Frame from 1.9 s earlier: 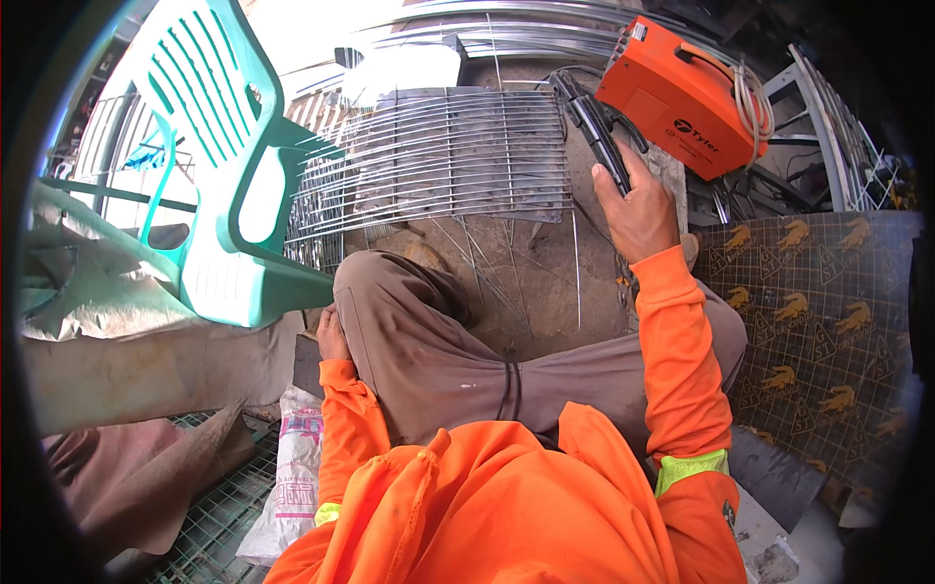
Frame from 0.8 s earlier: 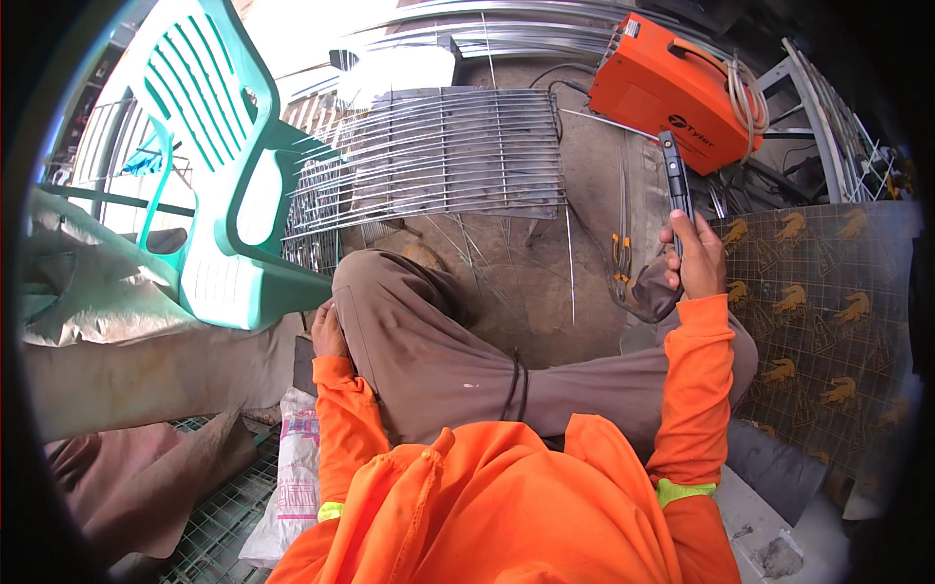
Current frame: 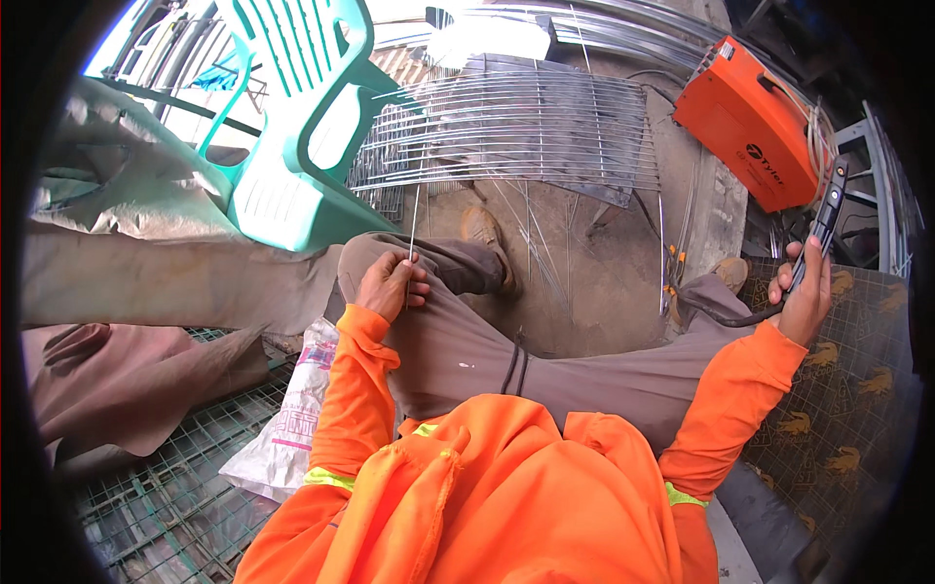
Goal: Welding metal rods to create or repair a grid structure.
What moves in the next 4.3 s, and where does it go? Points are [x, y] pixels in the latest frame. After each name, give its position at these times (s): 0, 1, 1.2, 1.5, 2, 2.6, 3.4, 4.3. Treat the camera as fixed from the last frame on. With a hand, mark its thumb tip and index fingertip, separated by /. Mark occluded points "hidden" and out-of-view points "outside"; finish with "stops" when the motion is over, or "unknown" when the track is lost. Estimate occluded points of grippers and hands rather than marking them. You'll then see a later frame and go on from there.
black welding electrode holder with rod: [823, 219] [819, 214] [805, 200] [805, 199] [805, 201] [810, 211] [810, 217] [811, 221]
welded metal rod grid: [508, 128] [530, 127] [519, 120] [533, 122] [530, 129] [536, 136] [555, 132] [572, 139]
left hand: [409, 255]/[417, 261] [402, 238]/[414, 250] [356, 230]/[367, 246] [383, 243]/[397, 253] [558, 269]/[570, 271] [398, 155]/[392, 154] [431, 193]/[424, 199] [487, 222]/[478, 216]
right hand: [816, 240]/[805, 236] [807, 229]/[796, 226] [798, 220]/[786, 218] [799, 220]/[786, 219] [799, 221]/[786, 219] [803, 233]/[792, 230] [802, 236]/[790, 235] [803, 238]/[789, 238]

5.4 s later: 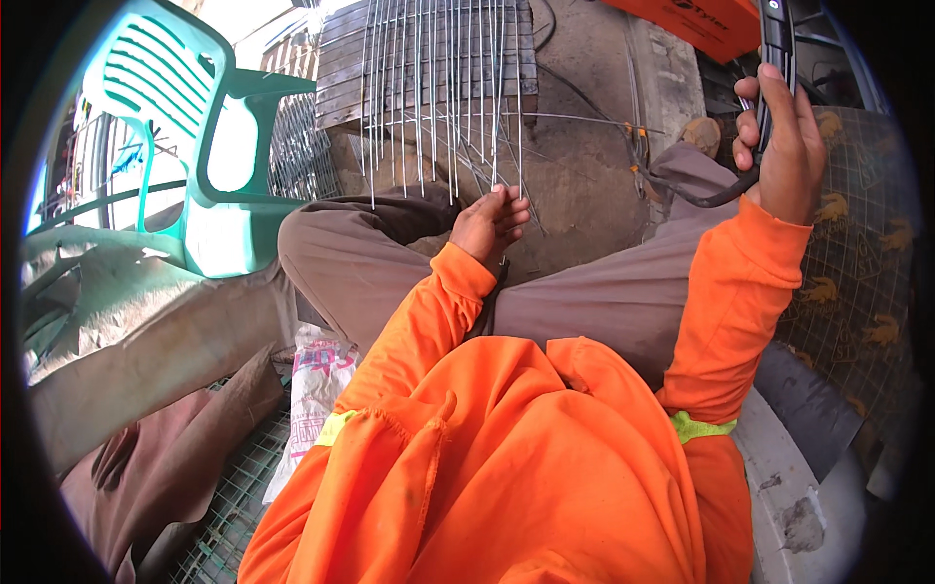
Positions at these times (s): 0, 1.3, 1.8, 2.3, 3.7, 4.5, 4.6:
black welding electrode holder with rod: [773, 55] [769, 53] [773, 120] hidden [714, 176] stops
left hand: [500, 188]/[514, 193] [554, 189]/[551, 194] [548, 201]/[554, 168] [529, 192]/[534, 168] [515, 191]/[524, 163] [504, 188]/[512, 162] [504, 186]/[513, 161]
right hand: [768, 70]/[756, 66] [767, 76]/[753, 80] [766, 149]/[749, 157] unknown

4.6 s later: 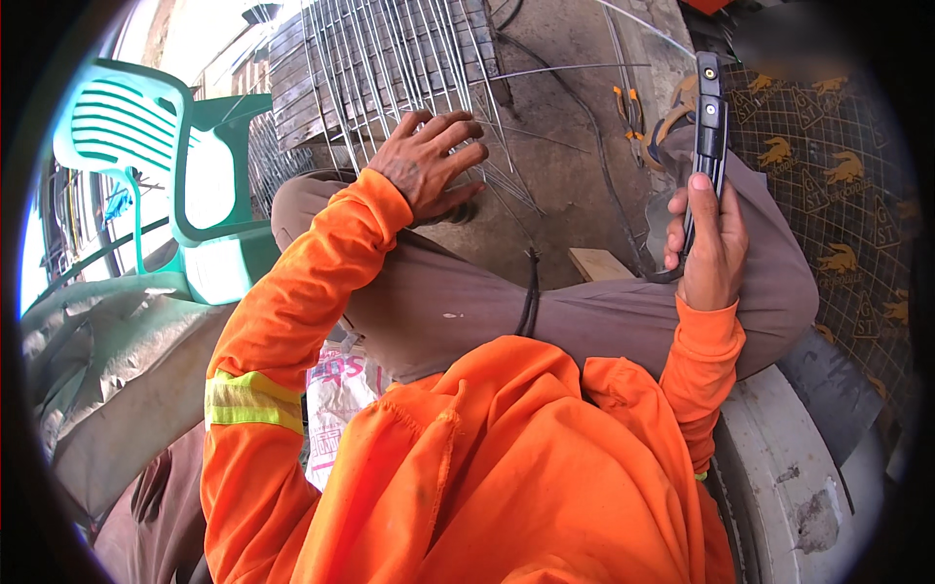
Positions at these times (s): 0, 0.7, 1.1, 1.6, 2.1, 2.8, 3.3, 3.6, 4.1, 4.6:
black welding electrode holder with rod: [709, 149] [720, 146] [741, 157] [772, 184] [794, 198] [793, 178] [739, 141] [745, 137] [740, 137] [762, 164]
welded metal rod grid: [394, 51] [360, 44] stops
left hand: [475, 182]/[480, 153] [584, 450]/[586, 424] [656, 275]/[629, 320] [732, 337]/[712, 342] [534, 320]/[529, 312] [318, 172]/[309, 181] [266, 169]/[277, 196] [262, 171]/[270, 181] [577, 123]/[627, 153] [586, 110]/[655, 147]
right hand: [702, 172]/[685, 178] [715, 170]/[699, 168] [718, 183]/[717, 160] [782, 203]/[753, 169] [772, 193]/[779, 171] [761, 183]/[763, 159] [702, 162]/[703, 154] [697, 155]/[703, 142] [678, 156]/[690, 144] [709, 167]/[721, 159]

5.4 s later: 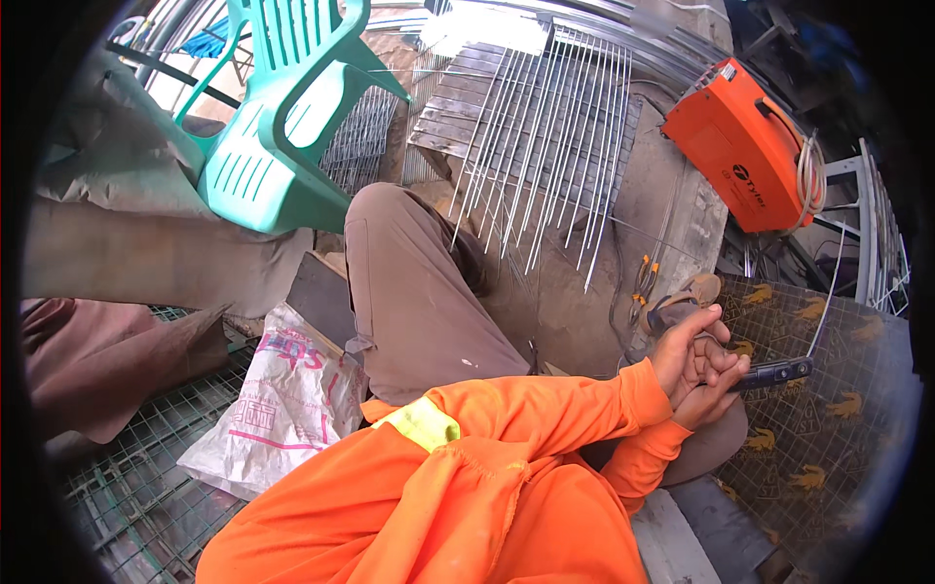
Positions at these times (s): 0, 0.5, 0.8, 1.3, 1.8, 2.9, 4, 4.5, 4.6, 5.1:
black welding electrode holder with rod: [763, 375] [762, 365] [757, 356] [749, 352] [744, 343] [734, 316] [716, 301] stops
left hand: [709, 304]/[722, 335] [703, 292]/[716, 323] [698, 284]/[713, 314] [450, 224]/[429, 202] [468, 223]/[443, 209] [455, 231]/[457, 212] [448, 254]/[458, 214] [457, 234]/[458, 210] [462, 202]/[458, 189] [487, 105]/[481, 87]
right hand: [734, 369]/[733, 353] [734, 356]/[732, 342] [733, 348]/[733, 336] [737, 341]/[735, 329] [732, 323]/[732, 318] [708, 311]/[714, 305] [692, 303]/[697, 296] stops

